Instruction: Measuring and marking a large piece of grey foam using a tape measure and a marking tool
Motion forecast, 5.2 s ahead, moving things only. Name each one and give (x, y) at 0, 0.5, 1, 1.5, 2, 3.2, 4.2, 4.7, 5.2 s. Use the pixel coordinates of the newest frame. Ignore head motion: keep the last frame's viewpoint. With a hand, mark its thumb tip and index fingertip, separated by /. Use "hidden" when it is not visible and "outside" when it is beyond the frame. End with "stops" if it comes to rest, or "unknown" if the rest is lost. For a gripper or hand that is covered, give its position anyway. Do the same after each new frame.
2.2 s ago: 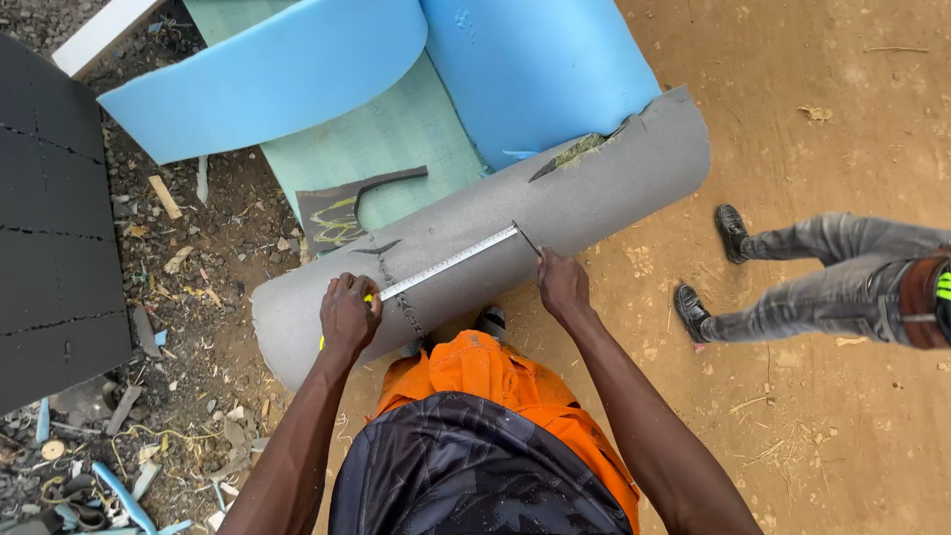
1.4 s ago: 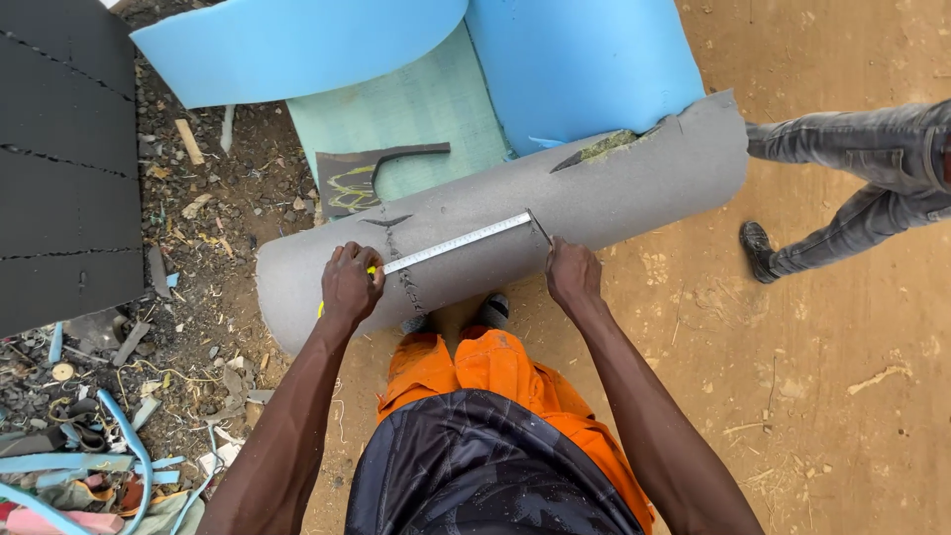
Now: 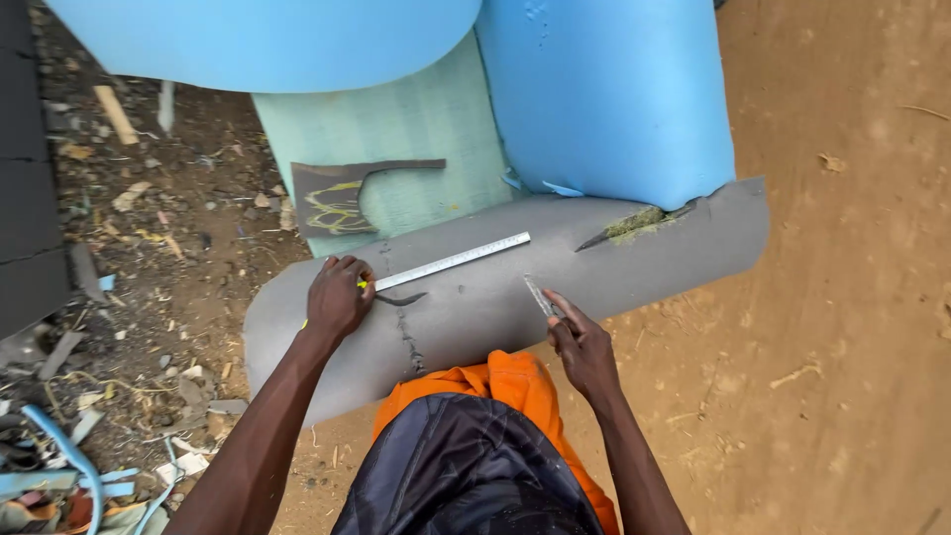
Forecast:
yellow tape measure with white tape: (440, 265) (443, 270) (448, 271) (448, 268) (446, 268) (421, 238) stops
black hacksaw blade: (544, 305) (561, 274) (618, 305) (620, 303) (622, 302) (519, 240) (567, 201) (581, 177) (564, 189)
left hand: (372, 285)/(368, 285) (373, 287)/(371, 289) (378, 287)/(377, 286) (377, 287)/(375, 288) (375, 288)/(374, 291) (364, 251)/(368, 252) (370, 250)/(367, 255) (367, 246)/(367, 251) (376, 240)/(378, 242)
right hand: (554, 324)/(545, 295) (568, 291)/(558, 266) (563, 261)/(548, 252) (563, 260)/(549, 257) (561, 258)/(553, 244) (531, 244)/(517, 232) (511, 215)/(520, 205) (516, 204)/(526, 199) (509, 196)/(499, 199)

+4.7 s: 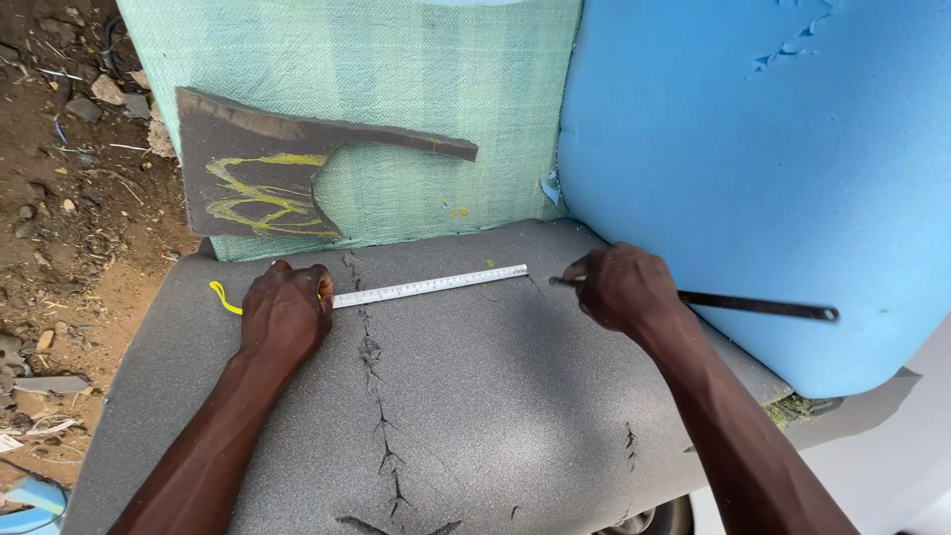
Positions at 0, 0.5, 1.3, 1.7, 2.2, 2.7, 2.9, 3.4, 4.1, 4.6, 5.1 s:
yellow tape measure with white tape: (413, 288) (409, 254) (401, 249) (403, 253) (402, 253) (406, 252) (404, 248) (444, 346) (449, 365) (451, 366) (434, 272)
black hacksaw blade: (695, 299) (682, 337) (646, 295) (589, 245) (589, 233) (634, 229) (690, 292) outside (766, 441) (693, 365) (750, 403)
left hand: (324, 293)/(323, 300) (331, 248)/(333, 244) (332, 226)/(331, 241) (333, 241)/(320, 246) (335, 239)/(320, 248) (338, 226)/(326, 244) (322, 242)/(312, 250) (322, 358)/(328, 360) (335, 386)/(334, 382) (341, 387)/(337, 384) (322, 289)/(323, 295)
right hand: (578, 291)/(589, 278) (583, 293)/(559, 281) (553, 251)/(535, 234) (508, 229)/(531, 225) (521, 233)/(532, 232) (545, 237)/(556, 237) (588, 274)/(595, 267) (731, 426)/(698, 377) (658, 382)/(653, 349) (594, 336)/(615, 319) (638, 353)/(644, 340)

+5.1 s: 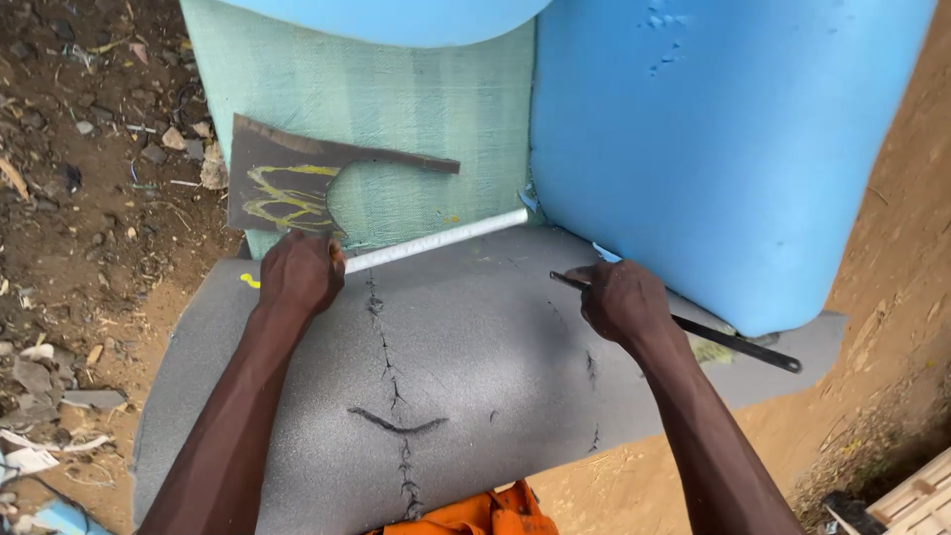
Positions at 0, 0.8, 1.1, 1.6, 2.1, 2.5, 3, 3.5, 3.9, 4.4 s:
yellow tape measure with white tape: (423, 245) (398, 216) (397, 215) (400, 213) (403, 219) (404, 218) (401, 224) (399, 219) (399, 220) (407, 329)
black hacksaw blade: (682, 322) (551, 213) (565, 212) (644, 256) (706, 335) (680, 307) (770, 446) (738, 437) (741, 523) outside
left hand: (333, 256)/(334, 264) (327, 248)/(333, 258) (325, 246)/(329, 257) (326, 239)/(334, 249) (327, 243)/(331, 254) (330, 244)/(329, 246) (328, 247)/(329, 252) (322, 245)/(319, 251) (325, 254)/(312, 260) (317, 391)/(309, 394)
right hand: (588, 293)/(595, 285) (490, 230)/(499, 227) (496, 237)/(508, 230) (557, 271)/(563, 267) (608, 318)/(581, 314) (596, 298)/(573, 302) (648, 381)/(615, 358) (634, 371)/(606, 357) (656, 444)/(628, 415) (622, 472)/(601, 466)

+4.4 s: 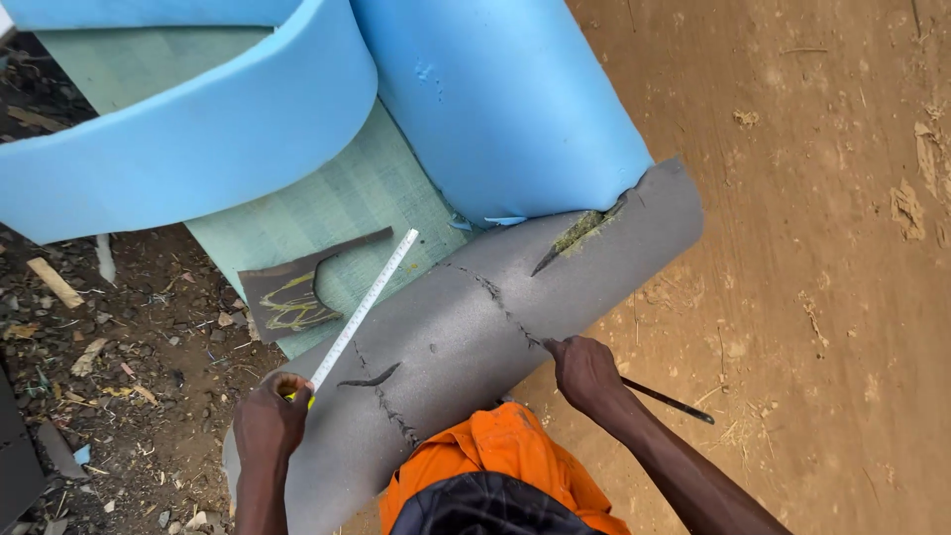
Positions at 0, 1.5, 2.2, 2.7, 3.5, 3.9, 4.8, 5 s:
yellow tape measure with white tape: (352, 325) (458, 511) (484, 431) (475, 423) (469, 406) (465, 404) (444, 397) (445, 399)
black hacksaw blade: (630, 383) (661, 468) (594, 493) (536, 496) (503, 385) (522, 395) (550, 371) (548, 364)
left hand: (307, 384)/(306, 391) outside (422, 481)/(418, 475) (419, 472)/(414, 471) (410, 453)/(404, 453) (406, 455)/(402, 456) (396, 449)/(388, 444) (397, 449)/(392, 445)
right hand: (563, 351)/(553, 359) (606, 445)/(577, 424) (616, 498)/(591, 483) (546, 499)/(529, 484) (518, 395)/(506, 378) (534, 403)/(522, 385) (553, 374)/(552, 367) (551, 368)/(551, 359)

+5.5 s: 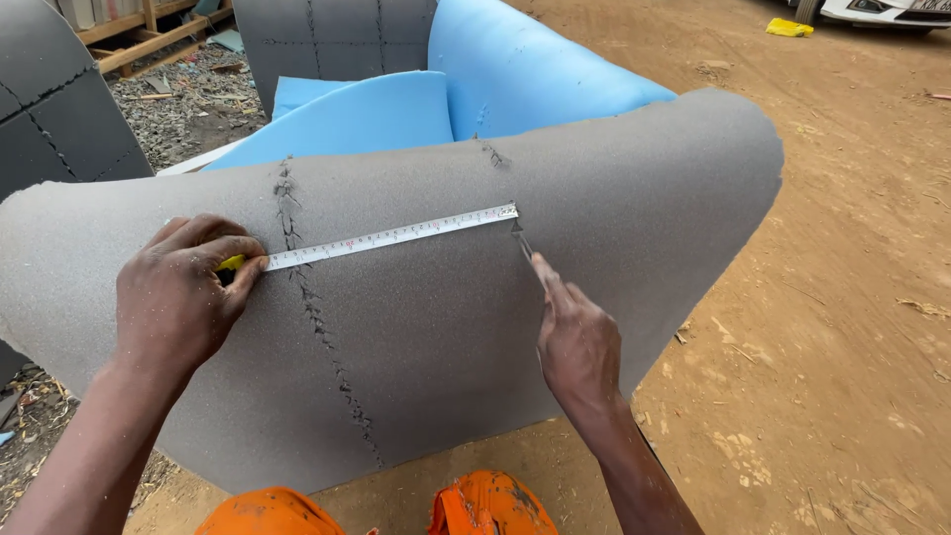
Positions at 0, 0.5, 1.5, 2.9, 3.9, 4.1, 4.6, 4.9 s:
yellow tape measure with white tape: (371, 241) (376, 239) (403, 341) (395, 345) (401, 407) (404, 415) (420, 404) (414, 400)
black hacksaw blade: (532, 259) (540, 282) (548, 404) (521, 362) (551, 471) (557, 470) (500, 421) (468, 470)
left hand: (260, 256)/(264, 256) (267, 258)/(264, 251) (312, 357)/(305, 359) (307, 360)/(298, 365) (306, 418)/(296, 414) (321, 433)/(313, 426) (339, 420)/(330, 424) (336, 417)/(329, 420)
right hand: (549, 302)/(542, 253) (551, 309)/(540, 268) (557, 432)/(559, 393) (525, 378)/(529, 369) (551, 483)/(550, 461) (559, 481)/(555, 471) (509, 419)/(512, 413) (471, 455)/(473, 455)

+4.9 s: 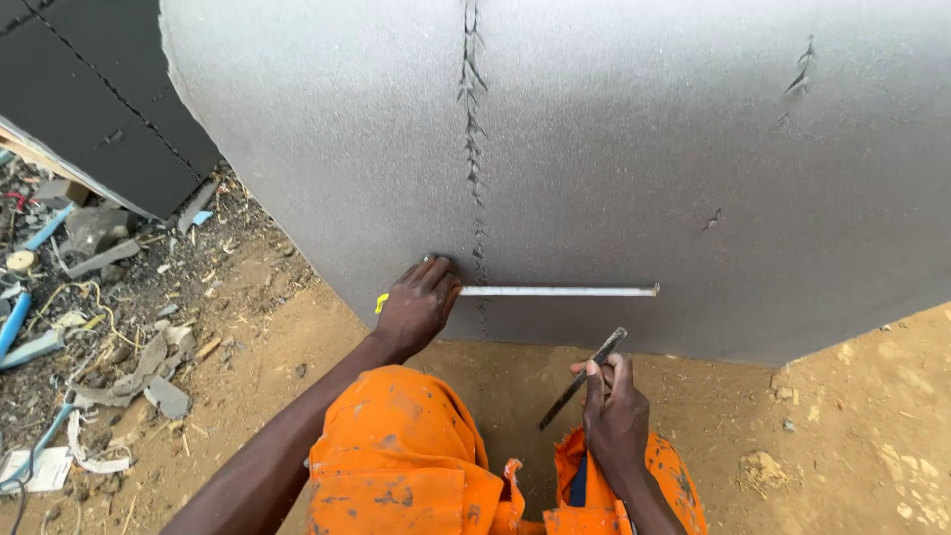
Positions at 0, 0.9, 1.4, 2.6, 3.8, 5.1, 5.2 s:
black hacksaw blade: (582, 379) (567, 380) (562, 381) (575, 374) (574, 368) stops
right hand: (592, 366)/(591, 366) (575, 359)/(583, 352) (569, 361)/(577, 353) (575, 364)/(574, 360) (571, 361)/(571, 356) stops

